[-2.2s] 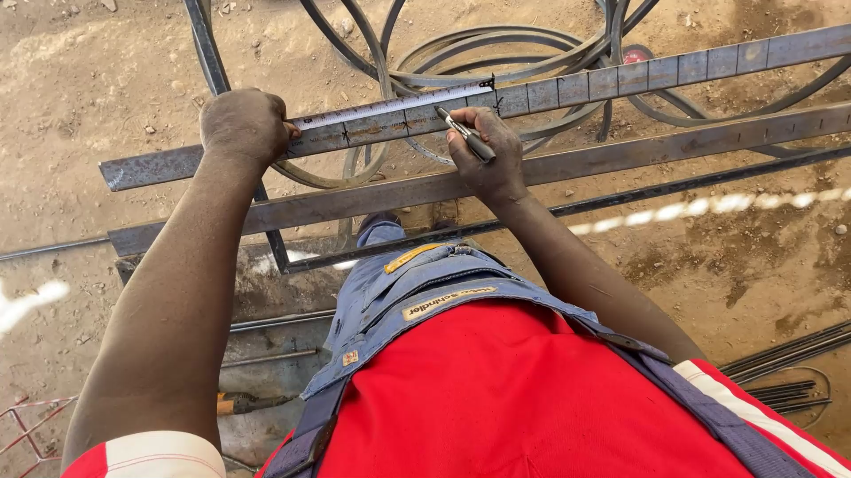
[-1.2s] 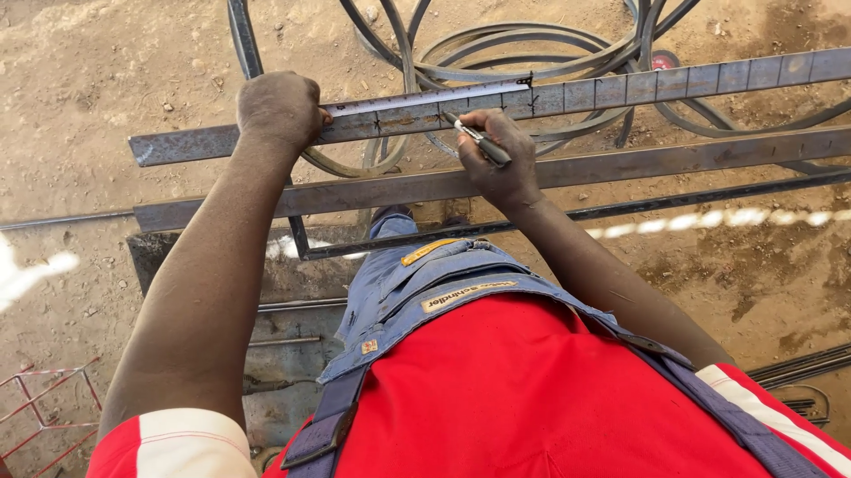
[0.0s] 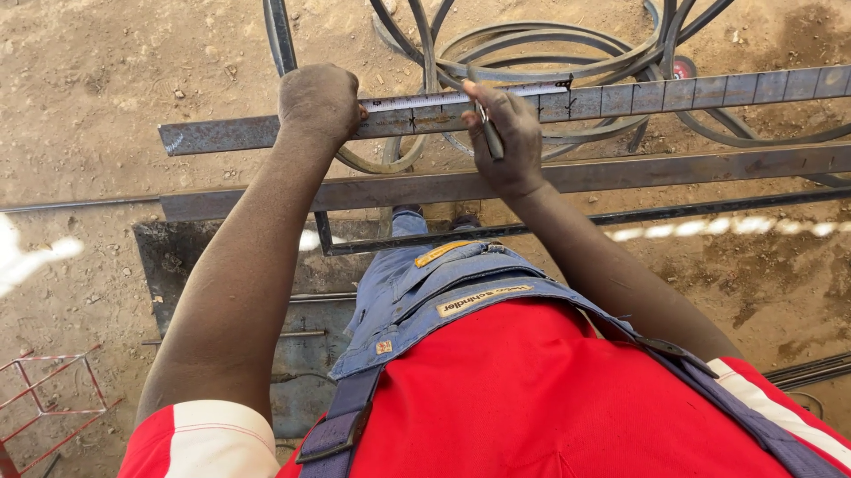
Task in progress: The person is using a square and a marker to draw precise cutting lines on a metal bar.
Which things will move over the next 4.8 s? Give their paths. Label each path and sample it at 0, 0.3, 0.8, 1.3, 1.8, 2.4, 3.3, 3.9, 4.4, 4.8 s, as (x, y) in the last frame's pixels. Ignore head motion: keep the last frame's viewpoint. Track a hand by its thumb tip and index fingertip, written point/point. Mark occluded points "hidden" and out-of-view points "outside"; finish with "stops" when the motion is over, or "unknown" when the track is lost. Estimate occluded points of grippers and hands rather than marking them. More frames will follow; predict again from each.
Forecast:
black and white marker: (487, 125) (483, 98) (483, 101) (486, 108) (413, 146) (404, 141) (363, 145) (387, 111) (362, 135) (339, 148)
teal tape measure: (439, 98) (431, 98) (413, 102) (413, 102) (416, 102) (417, 101) (415, 101) (373, 107) (436, 99) (413, 101)
left hand: (366, 109)/(344, 105) (364, 107)/(342, 101) (317, 121)/(299, 111) (319, 123)/(298, 111) (313, 123)/(298, 114) (308, 118)/(296, 112) (303, 117)/(297, 111) (316, 122)/(290, 110) (280, 121)/(273, 121) (286, 122)/(280, 114)
right hand: (470, 112)/(469, 86) (473, 92)/(464, 82) (472, 91)/(468, 87) (466, 88)/(464, 80) (395, 145)/(394, 126) (390, 139)/(386, 123) (347, 146)/(340, 126) (379, 102)/(372, 100) (344, 126)/(335, 110) (325, 150)/(319, 127)

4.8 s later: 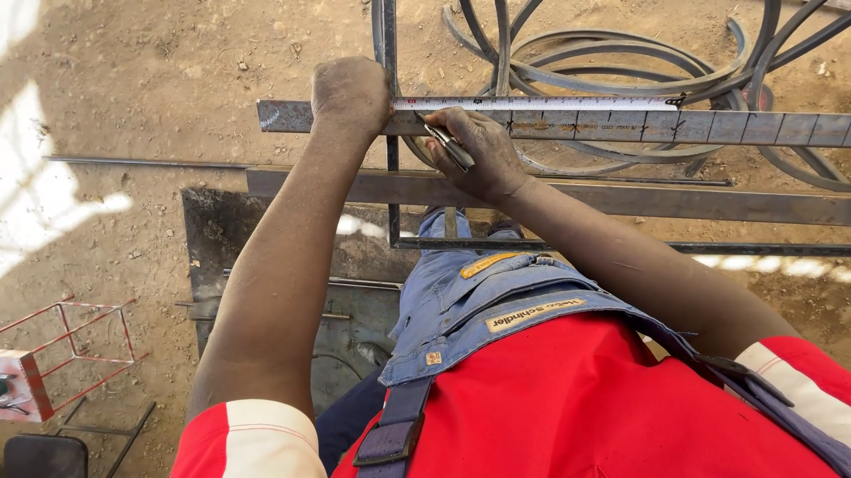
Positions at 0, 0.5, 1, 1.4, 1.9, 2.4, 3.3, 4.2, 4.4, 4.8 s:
black and white marker: (447, 143) (442, 142) (415, 152) (426, 159) (570, 195) (676, 187) outside outside outside outside
teal tape measure: (512, 102) (512, 104) (513, 105) (513, 104) (497, 98) (500, 103) outside outside stops
metal bar marked with lines: (778, 129) (778, 129) (778, 129) (778, 129) (778, 129) (778, 129) (845, 127) outside (843, 117) outside
left hand: (380, 109)/(375, 100) (380, 107)/(376, 101) (377, 108)/(377, 99) (374, 104)/(377, 98) (386, 107)/(374, 101) (552, 99)/(502, 41) (787, 89)/(781, 64) (778, 80)/(764, 78) (782, 75)/(766, 70) outside/(829, 118)
right hand: (433, 143)/(431, 120) (428, 141)/(426, 120) (400, 152)/(399, 134) (411, 159)/(409, 141) (552, 193)/(552, 171) (649, 172)/(664, 147) outside outside outside (816, 129)/outside

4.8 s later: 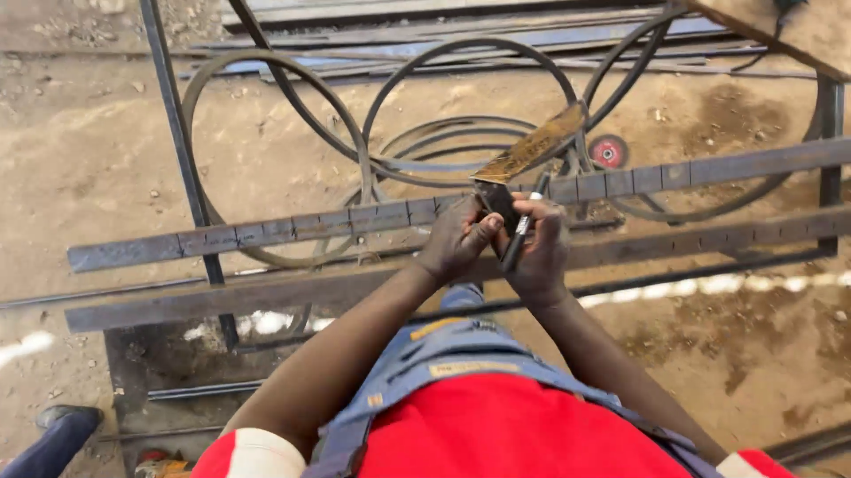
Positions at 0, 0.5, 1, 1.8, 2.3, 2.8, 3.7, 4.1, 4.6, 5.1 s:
black and white marker: (523, 226) (479, 190) (486, 225) (489, 218) (548, 306) (506, 333) (427, 285) (412, 253) (402, 204) (377, 180)
yellow and black try square: (519, 159) (173, 256) (143, 347) (301, 365) (335, 211) (351, 218) (352, 189) stops
metal bar marked with lines: (578, 189) (542, 193) (531, 220) (563, 212) (523, 220) (515, 201) (507, 167) stops
left hand: (509, 214)/(510, 203) (199, 273)/(230, 278) (180, 355)/(197, 364) (292, 376)/(287, 360) (293, 196)/(294, 176) (334, 237)/(308, 196) (345, 163)/(336, 133) stops
right hand: (494, 216)/(518, 208) (461, 224)/(471, 184) (463, 251)/(478, 208) (461, 224)/(480, 194) (530, 293)/(529, 283) (484, 324)/(488, 313) (407, 278)/(409, 266) (397, 250)/(396, 226) (386, 203)/(395, 188) (371, 186)/(376, 176)

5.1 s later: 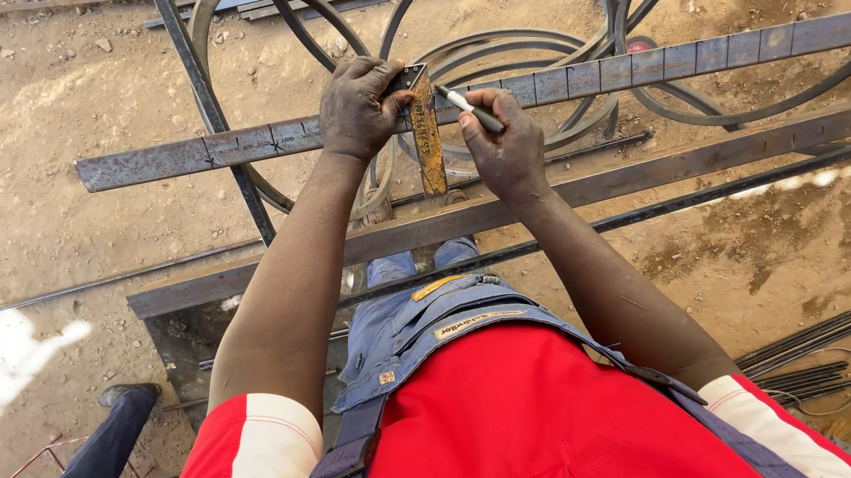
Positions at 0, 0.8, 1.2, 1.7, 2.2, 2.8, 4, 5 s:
black and white marker: (469, 109) (486, 166) (454, 165) (431, 153) (409, 133) (396, 156) (349, 176) (303, 164)
yellow and black try square: (424, 125) (368, 137) (365, 139) (363, 140) (362, 139) (363, 140) (296, 153) (294, 153)
metal bar marked with lines: (598, 76) (599, 79) (594, 81) (592, 80) (590, 79) (591, 80) (564, 84) (557, 84)
left hand: (414, 92)/(401, 61) (351, 105)/(340, 74) (345, 107)/(334, 77) (343, 107)/(332, 76) (342, 108)/(332, 76) (344, 107)/(331, 78) (277, 118)/(260, 89) (275, 118)/(258, 91)
right hand: (464, 117)/(467, 105) (484, 172)/(482, 161) (452, 171)/(450, 161) (430, 159)/(430, 146) (404, 145)/(403, 129) (390, 159)/(390, 152) (346, 186)/(345, 168) (299, 177)/(297, 152)

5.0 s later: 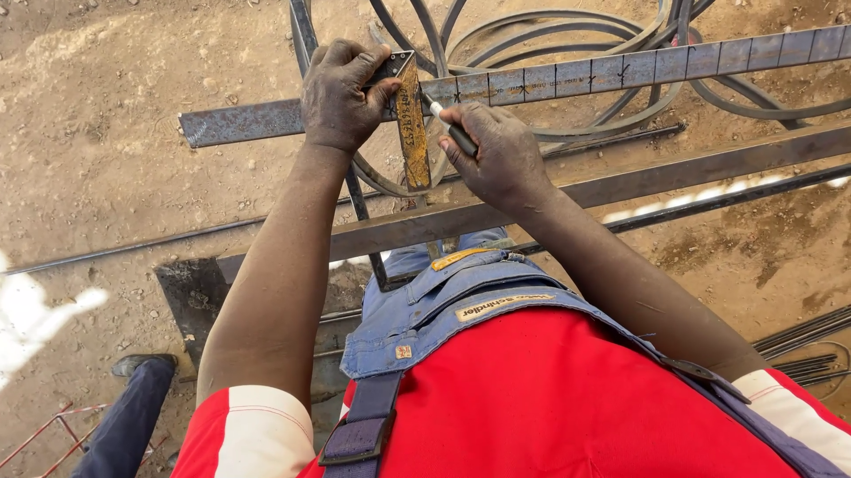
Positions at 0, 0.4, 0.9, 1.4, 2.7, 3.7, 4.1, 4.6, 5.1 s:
black and white marker: (449, 126) (560, 75) (611, 32) (688, 6) (547, 135) (585, 170) (628, 187) (761, 225) outside
yellow and black try square: (412, 117) (406, 116) (466, 127) (440, 118) (455, 122) (460, 100) (541, 206) (731, 171) outside
metal bar marked with lines: (718, 58) (668, 62) (714, 55) (742, 42) (723, 48) (705, 51) (770, 55) (770, 55) (756, 39)
left hand: (399, 79)/(387, 49) (395, 74)/(383, 45) (462, 82)/(445, 56) (423, 84)/(411, 60) (438, 90)/(431, 58) (441, 83)/(414, 60) (503, 208)/(475, 209) (630, 177)/(592, 142) (526, 95)/(531, 68)
right hand: (444, 140)/(444, 114) (539, 113)/(541, 91) (602, 87)/(609, 70) (656, 88)/(666, 35) (549, 142)/(534, 125) (574, 181)/(566, 158) (612, 233)/(614, 204) (740, 229)/(745, 224) outside

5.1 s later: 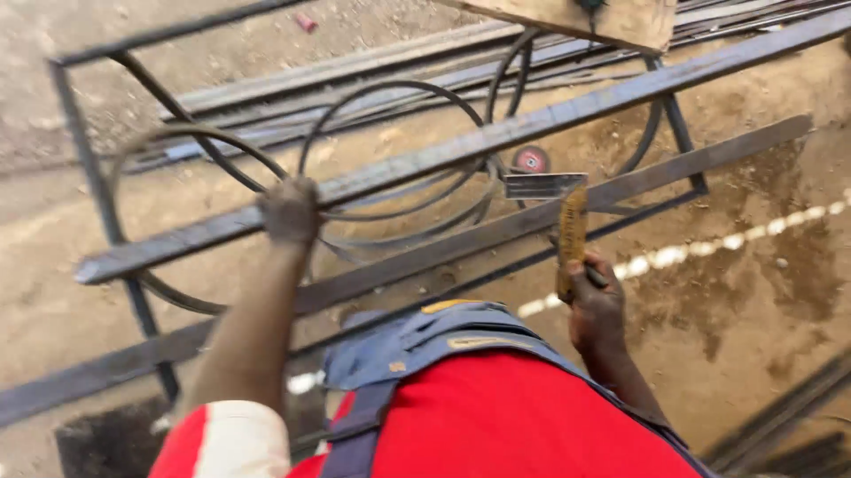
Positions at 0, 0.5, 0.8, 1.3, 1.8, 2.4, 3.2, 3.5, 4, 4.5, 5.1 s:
black and white marker: (588, 271) (609, 233) (564, 231) (495, 234) (394, 221) (394, 215) (350, 169) (347, 172) (313, 183) (293, 193) (235, 209)
yellow and black try square: (572, 223) (582, 190) (527, 190) (460, 198) (351, 211) (317, 186) (204, 184) (191, 183) (169, 190) (176, 194) (234, 285)
metal bar marked with lines: (465, 149) (461, 141) (460, 134) (428, 123) (364, 79) (364, 79) (333, 85) (328, 87) (332, 98) (332, 126) (347, 136)
left hand: (316, 213)/(303, 194) (317, 204)/(305, 186) (316, 201)/(313, 178) (314, 202)/(317, 189) (318, 229)/(296, 207) (295, 178)/(279, 158) (208, 156)/(210, 159) (200, 156)/(205, 159) (190, 156)/(189, 156) (192, 160)/(193, 160) (202, 284)/(186, 288)
right hand: (577, 260)/(581, 255) (595, 225)/(596, 222) (545, 227)/(545, 223) (477, 230)/(479, 226) (381, 239)/(385, 228) (382, 234)/(383, 216) (345, 173)/(345, 166) (341, 176)/(341, 170) (311, 191)/(305, 180) (292, 199)/(288, 190) (233, 217)/(223, 206)

